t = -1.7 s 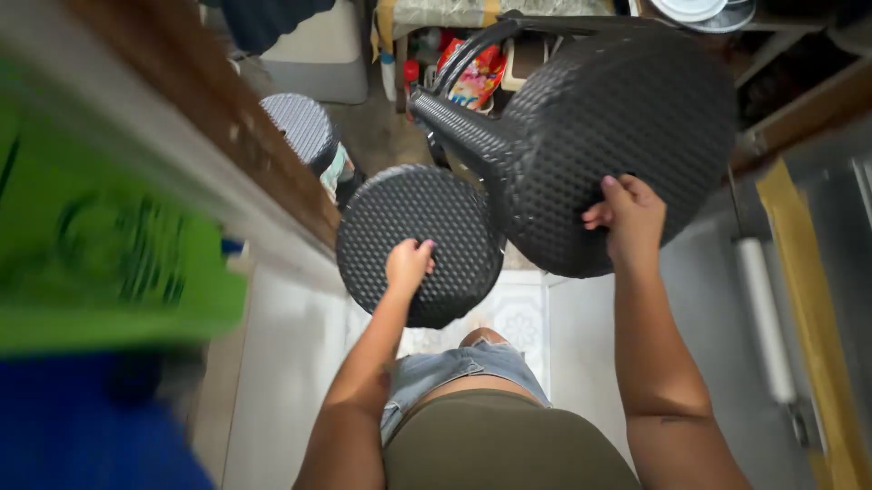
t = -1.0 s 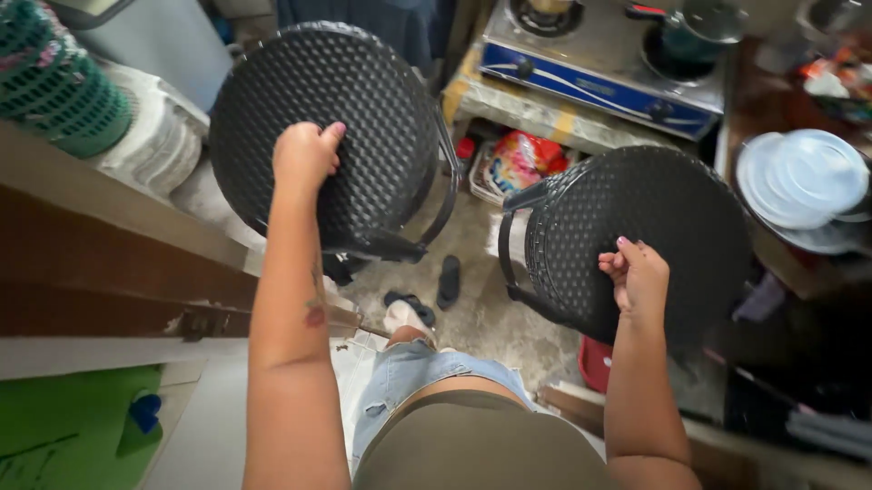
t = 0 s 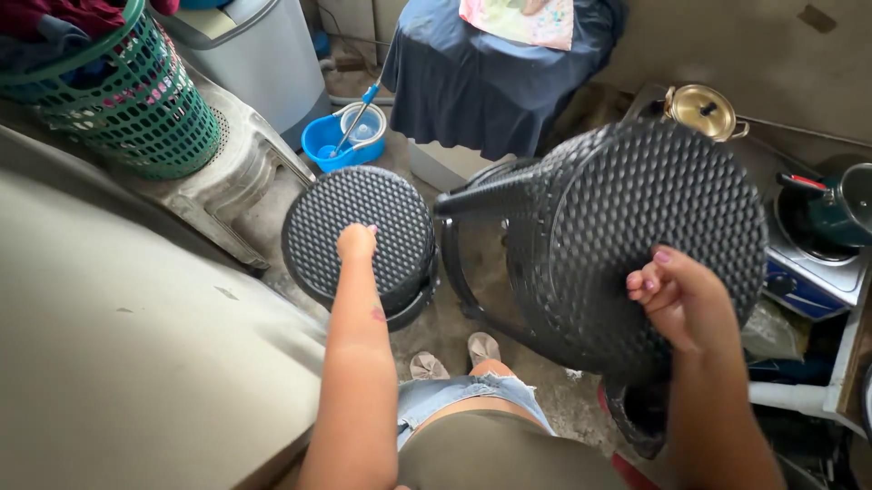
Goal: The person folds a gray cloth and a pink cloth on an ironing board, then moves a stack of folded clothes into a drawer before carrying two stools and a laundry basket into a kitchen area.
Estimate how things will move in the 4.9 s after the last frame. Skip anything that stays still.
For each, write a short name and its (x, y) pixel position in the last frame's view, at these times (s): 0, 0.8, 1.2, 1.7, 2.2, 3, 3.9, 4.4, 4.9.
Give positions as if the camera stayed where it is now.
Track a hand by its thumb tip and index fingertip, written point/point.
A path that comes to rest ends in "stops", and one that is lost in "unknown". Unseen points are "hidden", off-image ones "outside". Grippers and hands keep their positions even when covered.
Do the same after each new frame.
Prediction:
black woven plastic stool: (360, 242) (344, 269) hidden hidden hidden hidden hidden hidden hidden
black woven plastic stool: (627, 252) (423, 176) (375, 233) (393, 261) stops
left hand: (377, 227)/(371, 249) (302, 285)/(301, 272) (386, 353)/(384, 344) outside outside outside outside outside outside
right hand: (666, 257)/(662, 268) (415, 168)/(415, 174) (353, 223)/(351, 230) (387, 377)/(386, 377) outside outside outside outside outside

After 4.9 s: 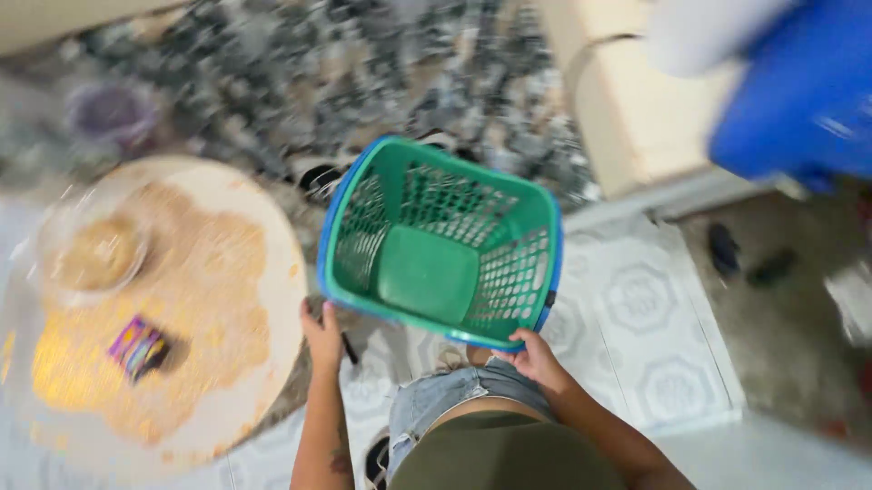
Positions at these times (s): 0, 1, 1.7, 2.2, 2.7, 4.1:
green laundry basket with blue handles: (439, 245) outside outside outside outside outside
left hand: (328, 301)/(303, 295) (773, 313)/(774, 291) outside outside outside outside
right hand: (511, 331)/(504, 322) outside/(845, 473) outside outside outside outside

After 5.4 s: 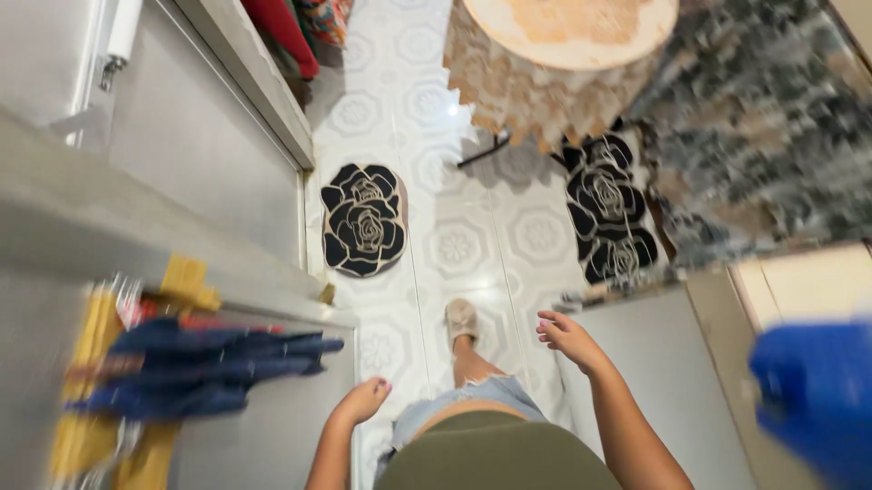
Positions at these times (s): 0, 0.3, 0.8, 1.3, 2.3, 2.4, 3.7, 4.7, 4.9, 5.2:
round table with gold lace-pattern tablecloth: (565, 34) (565, 34) (565, 34) (565, 34) (565, 34) (565, 34) (565, 34) (556, 30) (561, 38) (580, 65)
left hand: (389, 373)/(385, 371) (361, 276)/(359, 275) (309, 136)/(313, 146) outside/(373, 9) outside outside outside outside outside outside
right hand: (545, 323)/(539, 315) (518, 203)/(512, 201) (473, 75)/(473, 75) outside/(483, 6) outside outside (441, 73)/(443, 88) (576, 127)/(565, 142) (585, 138)/(575, 153) (614, 172)/(602, 188)

